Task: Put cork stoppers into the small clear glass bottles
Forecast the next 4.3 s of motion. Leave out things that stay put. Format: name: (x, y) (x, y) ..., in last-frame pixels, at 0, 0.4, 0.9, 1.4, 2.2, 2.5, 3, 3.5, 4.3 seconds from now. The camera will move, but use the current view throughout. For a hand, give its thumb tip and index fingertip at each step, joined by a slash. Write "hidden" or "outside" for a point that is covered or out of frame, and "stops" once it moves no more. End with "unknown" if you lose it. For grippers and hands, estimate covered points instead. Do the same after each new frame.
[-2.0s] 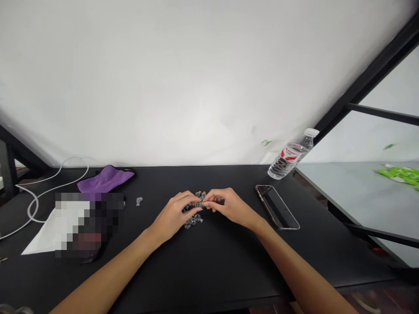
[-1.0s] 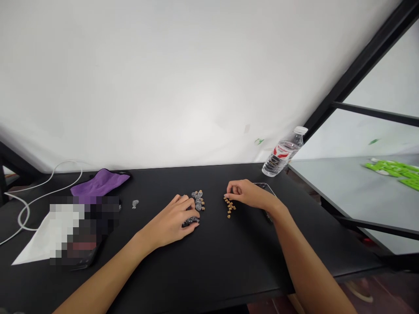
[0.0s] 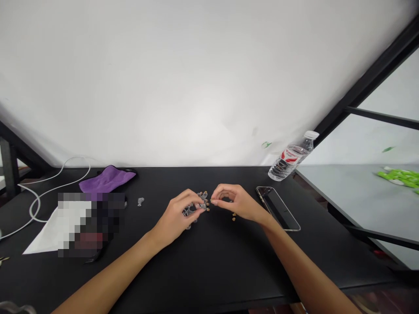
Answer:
small clear glass bottle: (202, 206) (203, 206) (204, 208) (202, 205) (202, 204) (205, 218) hidden hidden hidden
small cork stopper: (211, 201) (208, 206) (208, 208) (206, 205) (206, 203) (208, 218) hidden hidden hidden
small cork stopper: hidden hidden hidden hidden hidden hidden (230, 197) (224, 199) (212, 195)
left hand: (202, 209)/(205, 206) (205, 208)/(204, 206) (208, 212)/(203, 212) (204, 209)/(201, 211) (203, 206)/(203, 208) (205, 221)/(206, 221) (202, 214)/(205, 216) (203, 216)/(209, 220) (207, 222)/(213, 221)
right hand: (213, 202)/(213, 201) (209, 208)/(209, 206) (208, 209)/(209, 209) (205, 205)/(207, 206) (205, 204)/(207, 204) (220, 186)/(220, 188) (230, 196)/(232, 198) (224, 199)/(229, 201) (213, 194)/(215, 196)

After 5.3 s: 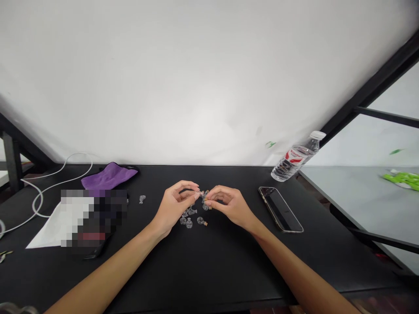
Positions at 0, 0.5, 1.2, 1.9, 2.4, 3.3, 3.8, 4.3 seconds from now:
small clear glass bottle: (200, 194) (202, 196) (202, 198) (203, 197) (203, 198) (203, 200) stops
left hand: (200, 195)/(197, 187) (202, 196)/(200, 190) (204, 200)/(200, 194) (204, 199)/(202, 195) (205, 201)/(202, 197) (205, 203)/(204, 199) (205, 203)/(205, 201) (200, 206)/(206, 199)

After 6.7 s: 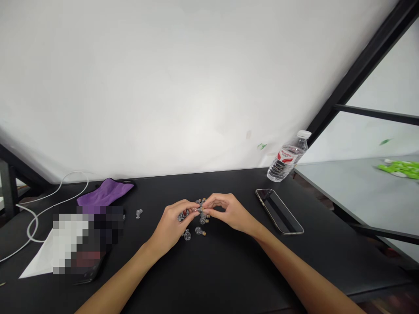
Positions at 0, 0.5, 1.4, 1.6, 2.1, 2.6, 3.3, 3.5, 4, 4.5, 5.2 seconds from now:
small clear glass bottle: (200, 209) (200, 211) (198, 205) (197, 204) (198, 207) (199, 207) (199, 208) (199, 207) (199, 210) (202, 220) hidden
small cork stopper: (203, 208) (203, 211) (203, 207) (202, 205) (203, 208) (203, 207) (203, 208) (203, 209) (203, 210) (207, 220) hidden
left hand: (199, 211)/(202, 208) (199, 213)/(203, 211) (195, 208)/(195, 208) (196, 207)/(194, 207) (198, 210)/(198, 206) (197, 210)/(197, 207) (199, 211)/(197, 207) (198, 211)/(197, 206) (199, 211)/(198, 210) (195, 207)/(197, 211) (189, 214)/(190, 214)
right hand: (204, 212)/(203, 209) (203, 211)/(203, 211) (202, 208)/(204, 209) (203, 206)/(204, 207) (204, 208)/(204, 208) (204, 209)/(204, 209) (204, 207)/(204, 209) (204, 209)/(204, 210) (204, 210)/(206, 213) (208, 222)/(211, 224) (207, 229)/(210, 229)

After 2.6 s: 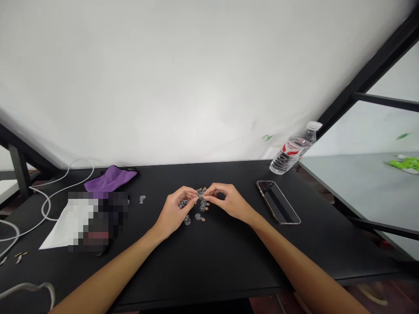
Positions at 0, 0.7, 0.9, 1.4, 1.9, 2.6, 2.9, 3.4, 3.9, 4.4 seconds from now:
small clear glass bottle: (199, 195) (199, 197) (200, 196) (199, 199) (202, 207) hidden hidden hidden hidden hidden
small cork stopper: (204, 196) (203, 197) (204, 197) (203, 199) (207, 208) hidden hidden hidden hidden hidden
small cork stopper: hidden hidden hidden hidden hidden hidden hidden hidden (233, 199) (209, 196)
left hand: (198, 199)/(197, 196) (199, 200)/(197, 196) (198, 199)/(197, 195) (199, 200)/(198, 198) (196, 195)/(197, 200) (190, 202)/(191, 201) (190, 202)/(189, 203) (192, 201)/(190, 201) (196, 201)/(197, 200) (197, 200)/(197, 197)
right hand: (204, 198)/(204, 198) (205, 196)/(204, 197) (204, 198)/(205, 198) (204, 199)/(206, 201) (208, 210)/(210, 211) (206, 216)/(210, 216) (207, 215)/(209, 216) (208, 207)/(213, 209) (232, 199)/(235, 200) (211, 196)/(213, 194)

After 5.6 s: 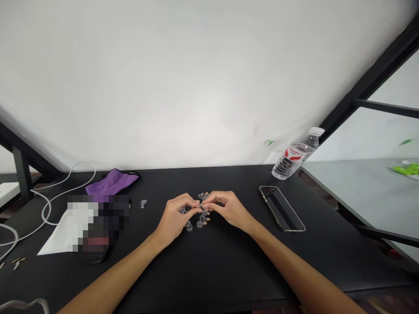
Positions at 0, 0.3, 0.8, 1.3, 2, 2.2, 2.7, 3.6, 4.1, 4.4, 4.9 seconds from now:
small clear glass bottle: hidden hidden hidden hidden (196, 202) (196, 202) (192, 194) (200, 196) (201, 198) stops
small cork stopper: hidden hidden hidden hidden (236, 204) (238, 204) (223, 188) (204, 197) (204, 198) stops
left hand: (202, 208)/(199, 210) (203, 209)/(201, 210) (202, 208)/(202, 207) (202, 211)/(200, 207) (195, 204)/(197, 201) (196, 205)/(197, 201) (191, 197)/(198, 191) (198, 199)/(197, 190) (199, 200)/(197, 192) (200, 200)/(199, 194) (201, 202)/(203, 198)
right hand: (203, 205)/(203, 206) (203, 204)/(205, 207) (206, 201)/(205, 203) (218, 186)/(219, 192) (234, 203)/(236, 205) (236, 205)/(238, 206) (225, 189)/(227, 188) (206, 199)/(205, 199) stops

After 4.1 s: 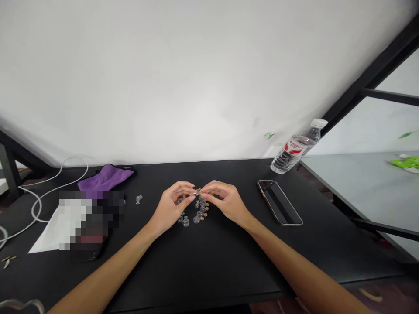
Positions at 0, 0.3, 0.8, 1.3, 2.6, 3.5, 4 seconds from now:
small cork stopper: hidden hidden hidden hidden hidden (227, 198) (205, 197)
left hand: (195, 195)/(193, 187) (197, 196)/(195, 190) (198, 197)/(199, 194) (194, 197)/(200, 196) (184, 195)/(188, 194) (186, 193)/(191, 187) (191, 196)/(196, 192)
right hand: (203, 196)/(201, 194) (203, 195)/(202, 195) (203, 196)/(201, 196) (201, 196)/(201, 198) (221, 179)/(219, 182) (223, 193)/(226, 196) (205, 196)/(205, 195)

